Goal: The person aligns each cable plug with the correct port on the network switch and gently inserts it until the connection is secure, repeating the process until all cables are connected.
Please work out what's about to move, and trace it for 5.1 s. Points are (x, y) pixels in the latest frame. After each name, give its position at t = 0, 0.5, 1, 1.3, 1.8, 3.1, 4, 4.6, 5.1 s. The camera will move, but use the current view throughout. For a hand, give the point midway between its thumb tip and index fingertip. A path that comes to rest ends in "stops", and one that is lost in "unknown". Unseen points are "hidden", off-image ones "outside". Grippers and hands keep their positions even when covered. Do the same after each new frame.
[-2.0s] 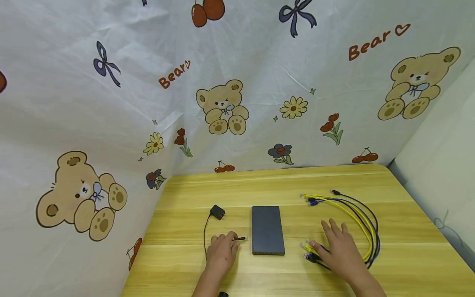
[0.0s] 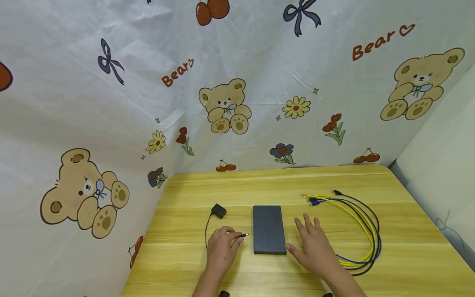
right hand: (295, 233) (281, 234) (272, 237) (269, 237) (264, 237) stops

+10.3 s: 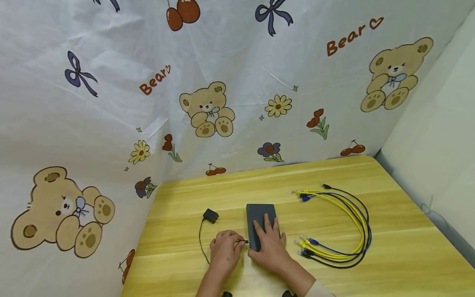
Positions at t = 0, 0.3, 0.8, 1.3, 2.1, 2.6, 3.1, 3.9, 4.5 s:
left hand: (249, 244) (249, 246) (249, 246) (250, 249) (250, 250) (251, 250) (254, 240) (264, 244) (263, 245)

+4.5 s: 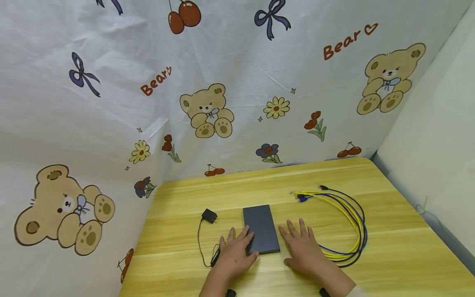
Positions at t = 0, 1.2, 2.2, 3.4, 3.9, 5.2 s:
left hand: (261, 244) (259, 250) (260, 254) (289, 254) (296, 254) (296, 254)
right hand: (284, 246) (304, 248) (313, 252) (304, 262) (303, 258) (299, 256)

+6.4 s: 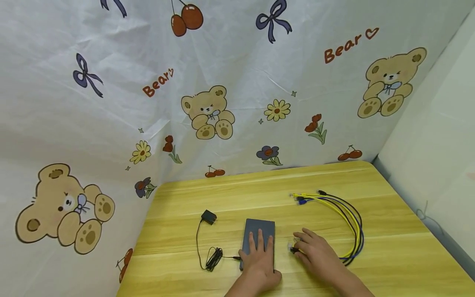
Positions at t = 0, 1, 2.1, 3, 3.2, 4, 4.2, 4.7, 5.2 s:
dark gray network switch: (258, 245) (259, 247) (267, 256) (269, 256) stops
left hand: (280, 254) (280, 247) (291, 256) (290, 256) (291, 257) (293, 255) stops
right hand: (298, 254) (298, 252) (296, 251) (298, 249) (298, 250) (296, 246) (295, 246) (296, 244) (306, 246)

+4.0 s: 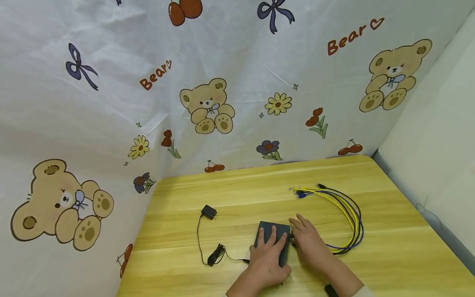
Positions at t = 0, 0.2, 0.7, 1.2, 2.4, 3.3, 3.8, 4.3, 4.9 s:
dark gray network switch: (270, 250) (270, 250) (272, 249) (272, 249) (262, 248) stops
left hand: (293, 250) (294, 249) (296, 250) (296, 251) (286, 249) (284, 246) (288, 232) (291, 238) (293, 241)
right hand: (296, 241) (295, 241) (297, 239) (306, 241) (313, 240) (308, 237) (306, 239) (298, 242) (294, 242)

